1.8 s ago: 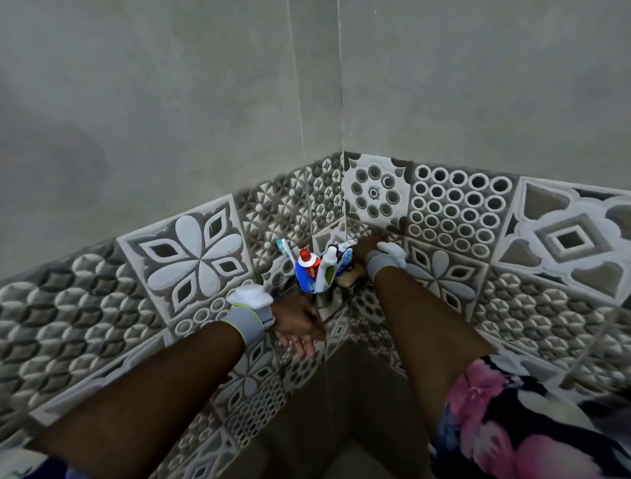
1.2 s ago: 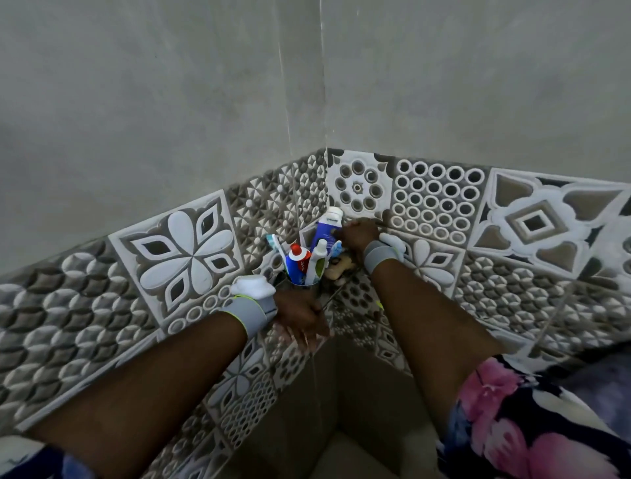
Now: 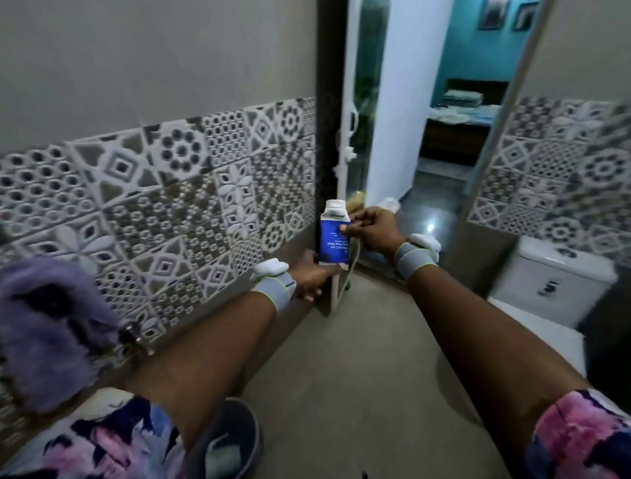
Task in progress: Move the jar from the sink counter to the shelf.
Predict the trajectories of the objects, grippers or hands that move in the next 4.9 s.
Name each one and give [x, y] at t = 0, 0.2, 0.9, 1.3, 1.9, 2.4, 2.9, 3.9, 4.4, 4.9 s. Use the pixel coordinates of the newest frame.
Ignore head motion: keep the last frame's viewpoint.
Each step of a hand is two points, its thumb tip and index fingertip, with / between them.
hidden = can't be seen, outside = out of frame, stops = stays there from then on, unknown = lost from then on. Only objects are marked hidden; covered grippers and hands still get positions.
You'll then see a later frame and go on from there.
blue and white bottle: [334, 237] [365, 232] [415, 191] [447, 180] [423, 178] [418, 179] [402, 189] hidden hidden hidden
left hand: [345, 264]/[329, 267] [367, 250]/[361, 249] [420, 203]/[417, 204] [428, 189]/[427, 191] [404, 179]/[400, 178] [400, 173]/[398, 174] [395, 178]/[393, 180] [393, 187]/[390, 189] stops
right hand: [341, 232]/[350, 226] [372, 227]/[378, 221] [421, 202]/[424, 205] [449, 188]/[453, 188] [428, 184]/[427, 185] [419, 183]/[419, 184] [404, 190]/[402, 193] unknown

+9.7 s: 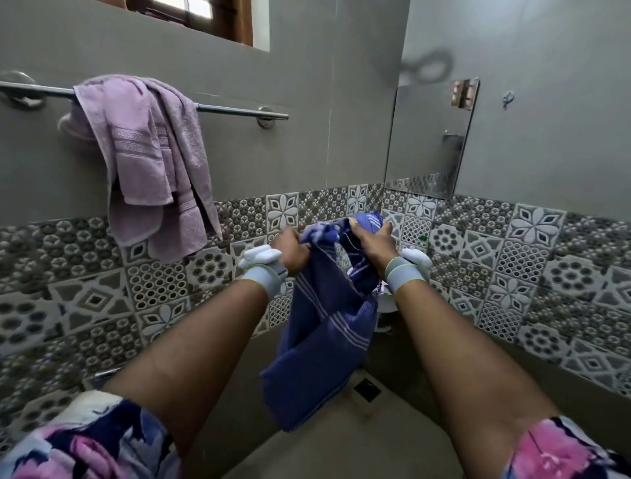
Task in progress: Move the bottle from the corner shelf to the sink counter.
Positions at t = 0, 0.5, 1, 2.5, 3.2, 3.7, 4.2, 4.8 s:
blue striped towel: [325, 321] [374, 308] [373, 282] [381, 310] [384, 324] [381, 315] [374, 310] [369, 334]
left hand: [304, 243]/[296, 241] [324, 188]/[319, 195] [312, 160]/[307, 165] [391, 258]/[372, 259] [337, 228]/[357, 244] [356, 269]/[355, 267] [345, 251]/[344, 245] [340, 261]/[306, 235]
right hand: [352, 221]/[379, 229] [359, 246]/[355, 250] [398, 207]/[396, 212] [374, 239]/[373, 231] [380, 293]/[375, 283] [379, 284]/[383, 261] [410, 263]/[404, 269] [412, 276]/[407, 287]

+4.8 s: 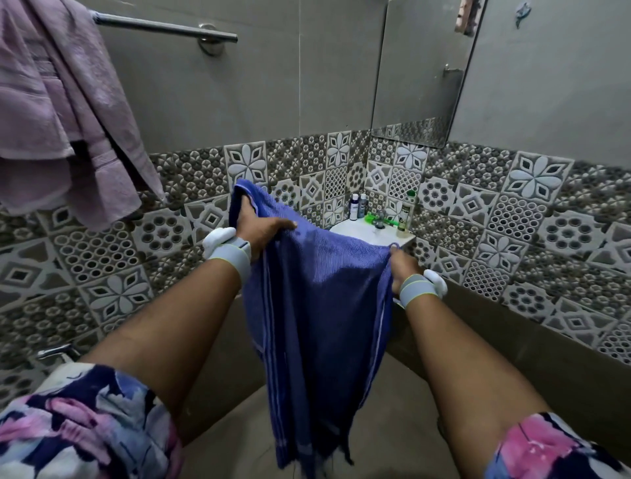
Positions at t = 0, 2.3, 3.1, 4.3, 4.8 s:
blue striped towel: [317, 321] [311, 300] [306, 326] [319, 320] [315, 326]
left hand: [295, 227]/[255, 195] [209, 214]/[217, 220] [214, 196]/[216, 206] [338, 245]/[320, 227] [305, 227]/[286, 213]
right hand: [386, 241]/[381, 253] [427, 214]/[418, 226] [396, 242]/[399, 242] [373, 246]/[368, 245] [358, 229]/[359, 234]

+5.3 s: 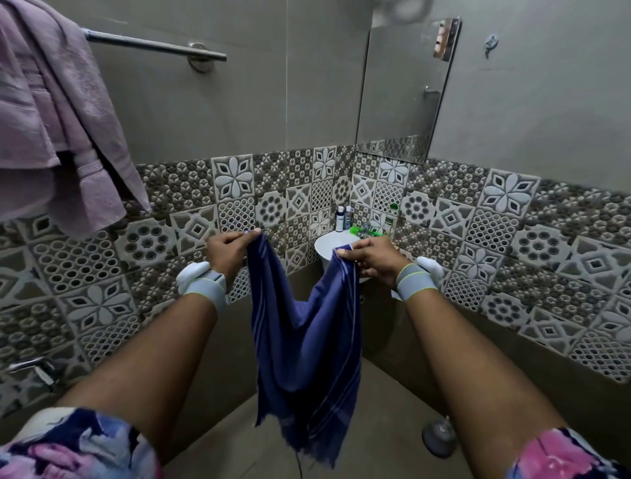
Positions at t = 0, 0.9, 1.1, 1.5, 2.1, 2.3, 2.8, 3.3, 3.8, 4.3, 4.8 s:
blue striped towel: [308, 351] [299, 351] [299, 356] [296, 367] [295, 361] [300, 360] [308, 344] [328, 328] [357, 325] [357, 330] [341, 331]
left hand: [259, 231]/[257, 238] [302, 257]/[298, 255] [298, 262]/[294, 257] [302, 266]/[292, 244] [303, 263]/[283, 238] [302, 260]/[286, 235] [306, 263]/[305, 242] [327, 302]/[318, 291] [358, 248]/[348, 238] [376, 318]/[363, 298] [292, 270]/[275, 256]
right hand: [339, 257]/[346, 255] [305, 260]/[319, 251] [304, 264]/[313, 255] [305, 270]/[307, 264] [305, 268]/[306, 262] [304, 262]/[305, 259] [323, 245]/[322, 241] [355, 212]/[355, 206] [355, 217]/[355, 212] [368, 218]/[368, 212] [398, 232]/[394, 228]

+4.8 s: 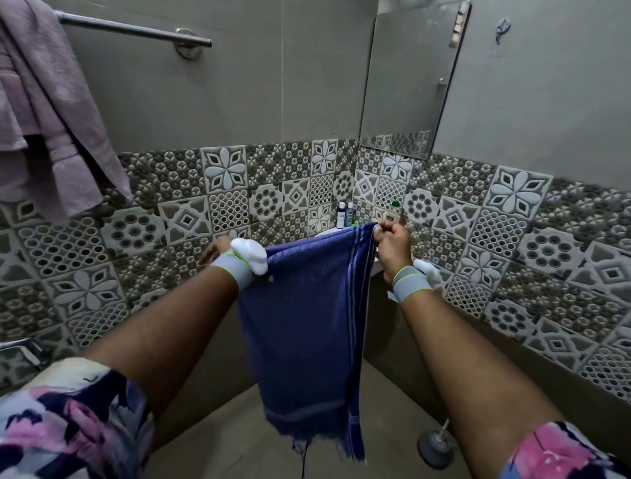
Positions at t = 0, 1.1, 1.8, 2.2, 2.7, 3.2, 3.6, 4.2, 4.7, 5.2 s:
blue striped towel: [309, 331] [314, 303] [316, 308] [296, 322] [302, 327] [276, 325] [247, 328] [234, 340] [220, 346] [205, 338]
left hand: [261, 264]/[247, 249] [244, 238]/[233, 251] [282, 283]/[287, 265] [321, 267]/[316, 251] [316, 254]/[305, 242] [301, 241]/[289, 235] [273, 230]/[261, 221] [230, 309]/[233, 290] [204, 248]/[213, 248] [195, 277]/[205, 275]
right hand: [377, 229]/[373, 225] [371, 211]/[368, 209] [358, 230]/[357, 228] [339, 250]/[336, 245] [334, 252]/[329, 250] [306, 256]/[304, 247] [278, 251]/[280, 244] [273, 189]/[267, 195] [235, 281]/[231, 281] [221, 253]/[217, 267]

